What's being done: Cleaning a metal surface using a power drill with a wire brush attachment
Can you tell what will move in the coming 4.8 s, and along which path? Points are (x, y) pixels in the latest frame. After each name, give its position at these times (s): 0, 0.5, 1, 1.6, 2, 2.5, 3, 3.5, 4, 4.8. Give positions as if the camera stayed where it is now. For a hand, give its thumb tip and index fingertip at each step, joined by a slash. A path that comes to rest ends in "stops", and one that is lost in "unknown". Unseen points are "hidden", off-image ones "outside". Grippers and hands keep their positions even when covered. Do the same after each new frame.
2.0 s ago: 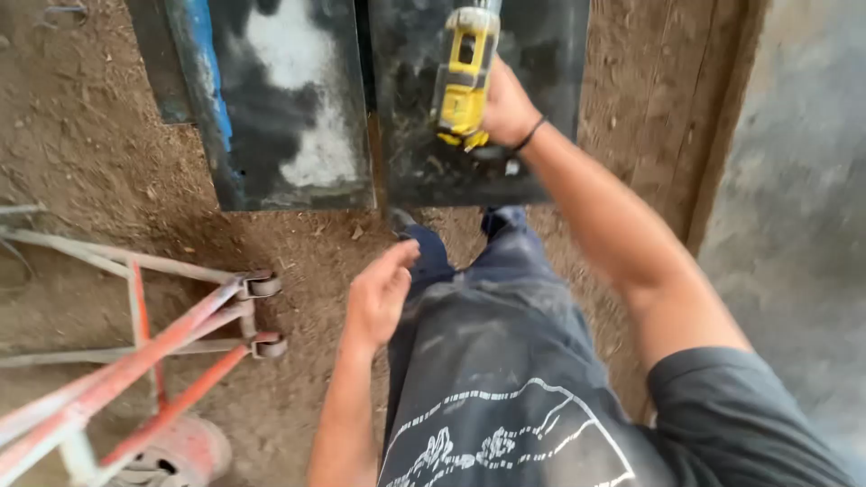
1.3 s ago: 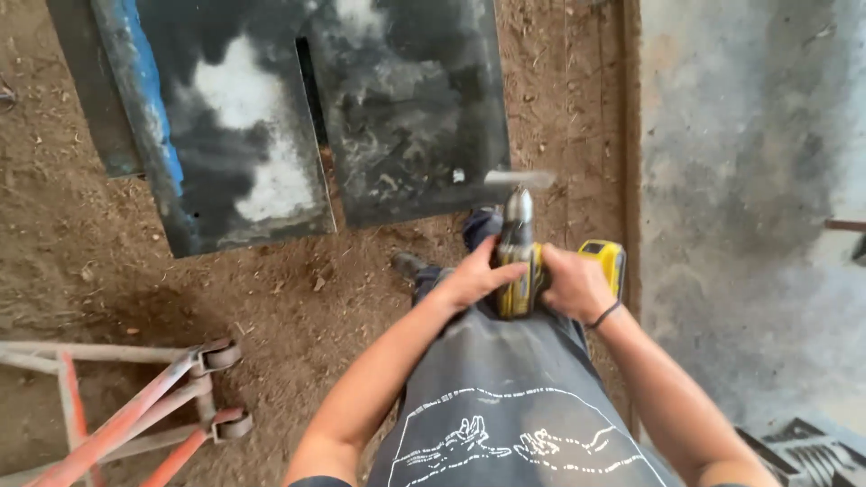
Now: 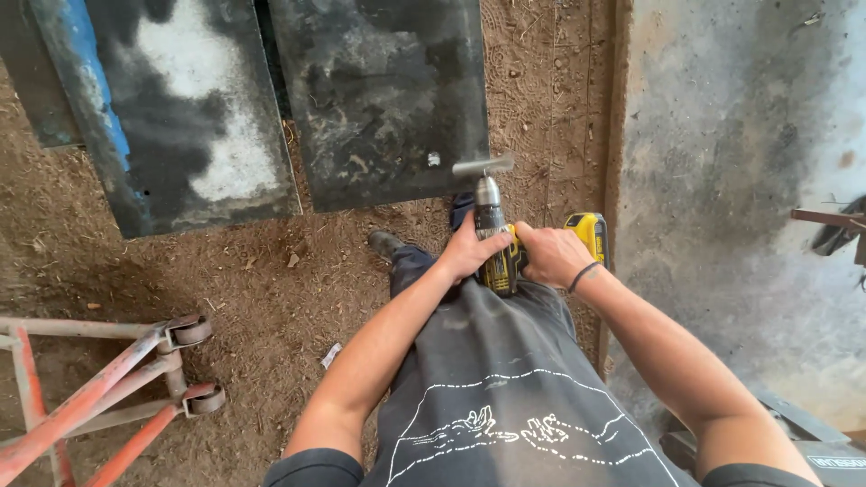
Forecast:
yellow cordless drill with wire brush: (495, 242) (487, 245) (504, 230) (492, 244) (492, 213) (495, 189) (490, 213) (487, 245) (492, 244) (530, 171)
left hand: (513, 236)/(493, 217) (505, 240)/(488, 222) (517, 215)/(493, 205) (510, 230)/(488, 217) (513, 196)/(489, 187) (518, 165)/(495, 166) (513, 192)/(490, 191) (509, 233)/(486, 223) (514, 229)/(491, 218) (551, 151)/(521, 154)
right hand: (530, 269)/(528, 245) (521, 270)/(518, 246) (542, 246)/(536, 224) (528, 265)/(524, 243) (530, 236)/(526, 216) (532, 210)/(529, 189) (526, 235)/(522, 216) (519, 271)/(517, 251) (523, 269)/(521, 247) (558, 203)/(560, 180)

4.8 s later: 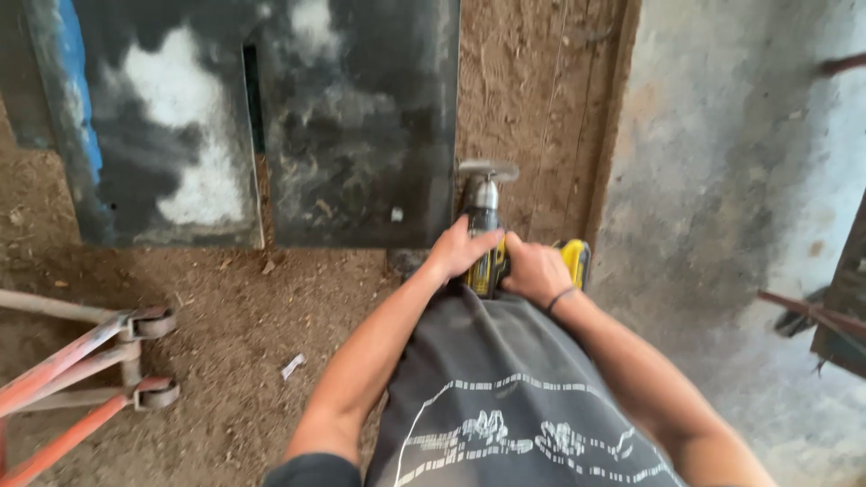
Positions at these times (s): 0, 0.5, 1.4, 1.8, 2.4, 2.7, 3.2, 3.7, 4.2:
yellow cordless drill with wire brush: (484, 245) (455, 246) (456, 231) (455, 202) (445, 256) (448, 256) (462, 200) (458, 201) (443, 257)
left hand: (503, 235)/(480, 225) (471, 231)/(453, 226) (472, 214)/(453, 209) (472, 182)/(452, 182) (463, 245)/(444, 236) (466, 246)/(448, 235) (483, 185)/(460, 181) (478, 185)/(458, 184) (459, 248)/(442, 237)
right hand: (507, 280)/(513, 257) (487, 273)/(488, 252) (489, 256)/(489, 236) (492, 224)/(491, 205) (478, 283)/(478, 261) (480, 282)/(479, 261) (497, 227)/(496, 206) (495, 227)/(493, 205) (474, 283)/(474, 263)

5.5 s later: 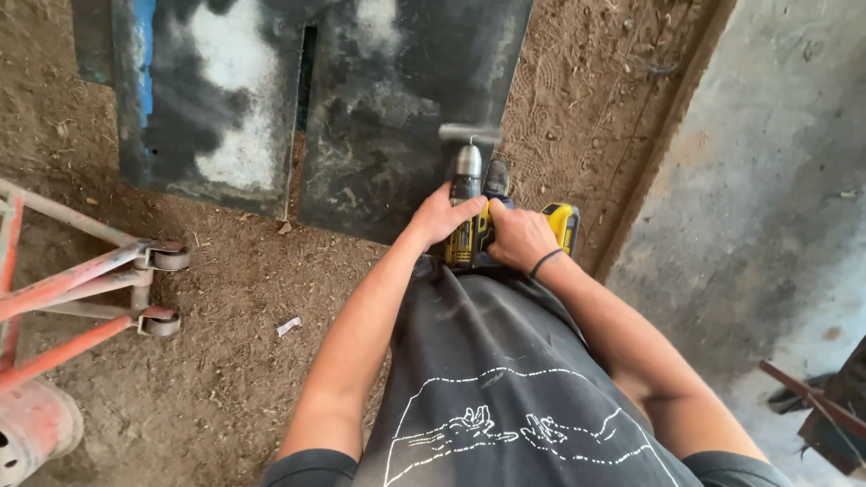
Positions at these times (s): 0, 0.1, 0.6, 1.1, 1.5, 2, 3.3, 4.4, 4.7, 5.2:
yellow cordless drill with wire brush: (465, 211) (465, 206) (432, 279) (424, 312) (469, 298) (463, 276) (461, 275) (417, 269) (368, 270) (354, 261)
left hand: (486, 200)/(469, 189) (487, 195)/(470, 185) (446, 272)/(440, 258) (436, 310)/(430, 293) (474, 285)/(472, 275) (450, 266)/(445, 258) (441, 269)/(440, 259) (395, 268)/(400, 253) (350, 261)/(359, 249) (342, 250)/(352, 239)
right hand: (495, 244)/(499, 222) (496, 238)/(499, 218) (460, 311)/(464, 288) (452, 346)/(455, 324) (504, 306)/(496, 291) (509, 269)/(487, 248) (500, 254)/(481, 241) (463, 261)/(440, 237) (406, 269)/(388, 243) (393, 273)/(380, 243)

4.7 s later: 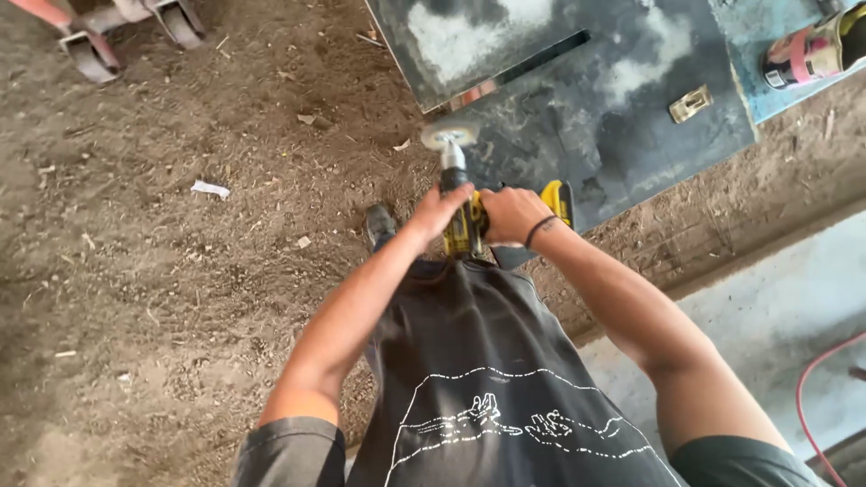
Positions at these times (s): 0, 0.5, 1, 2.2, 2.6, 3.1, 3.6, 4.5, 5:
yellow cordless drill with wire brush: (461, 208) (452, 192) (452, 178) (453, 151) (406, 156) (425, 167) (439, 171) (447, 178) (443, 189)
left hand: (486, 187)/(468, 188) (470, 175)/(462, 176) (476, 161)/(468, 165) (481, 135)/(462, 143) (432, 147)/(419, 155) (454, 161)/(438, 167) (472, 164)/(459, 169) (487, 176)/(468, 176) (481, 186)/(457, 185)
right hand: (487, 236)/(487, 206) (474, 229)/(480, 200) (461, 213)/(476, 196) (462, 194)/(472, 179) (400, 196)/(417, 187) (412, 205)/(432, 202) (423, 212)/(444, 209) (427, 217)/(446, 215) (407, 223)/(434, 227)

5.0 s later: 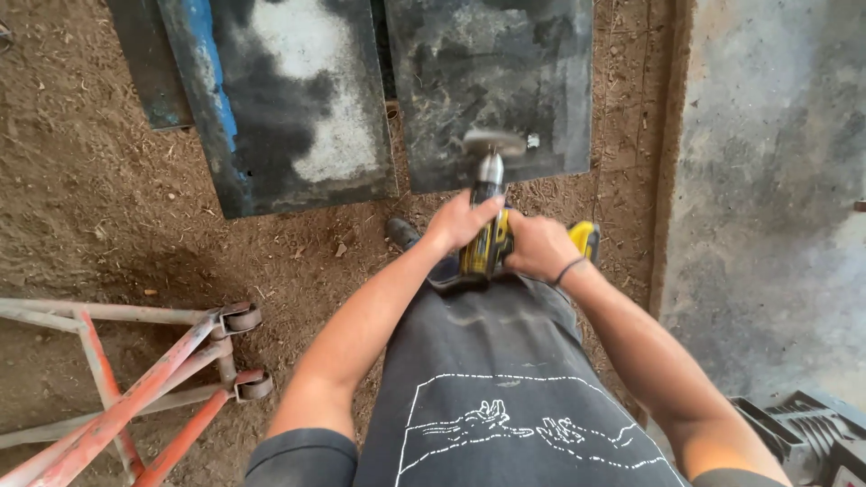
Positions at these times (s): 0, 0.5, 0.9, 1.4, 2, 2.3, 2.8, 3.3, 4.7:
yellow cordless drill with wire brush: (486, 218) (490, 228) (469, 223) (469, 213) (489, 210) (486, 209) (469, 217) (453, 218) (474, 242)
left hand: (507, 195)/(486, 199) (509, 208)/(492, 211) (485, 198)/(476, 204) (486, 190)/(466, 193) (508, 189)/(487, 186) (504, 186)/(481, 185) (482, 194)/(466, 192) (464, 196)/(451, 195) (486, 221)/(481, 218)
right hand: (503, 262)/(514, 234) (515, 266)/(518, 241) (504, 251)/(502, 225) (503, 245)/(501, 217) (518, 248)/(520, 218) (515, 246)/(517, 218) (504, 241)/(502, 219) (490, 240)/(485, 218) (506, 270)/(507, 249)

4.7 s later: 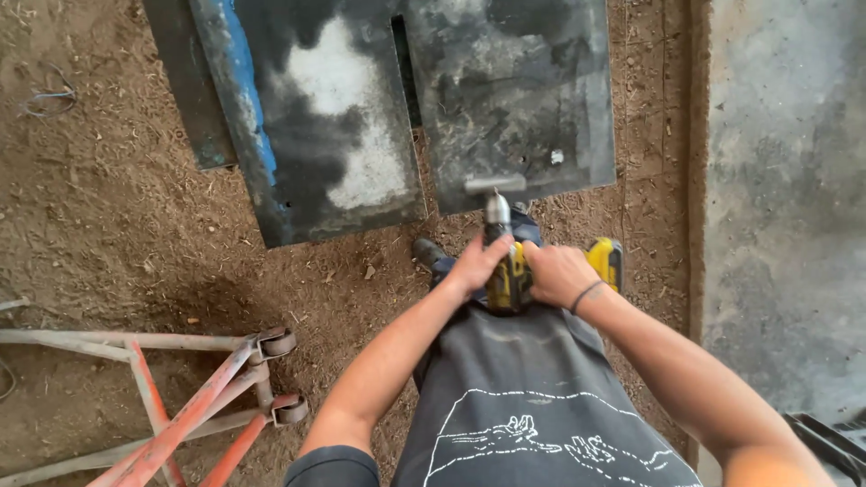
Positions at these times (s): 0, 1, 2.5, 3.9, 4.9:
yellow cordless drill with wire brush: (503, 258) (574, 234) (587, 260) (568, 184) (568, 206)
left hand: (514, 237)/(508, 235) (482, 211)/(463, 174) (511, 196)/(494, 194) (593, 167)/(544, 168) (588, 188)/(549, 195)
right hand: (537, 285)/(537, 264) (561, 281)/(577, 255) (585, 308)/(603, 282) (595, 219)/(601, 192) (610, 222)/(601, 198)

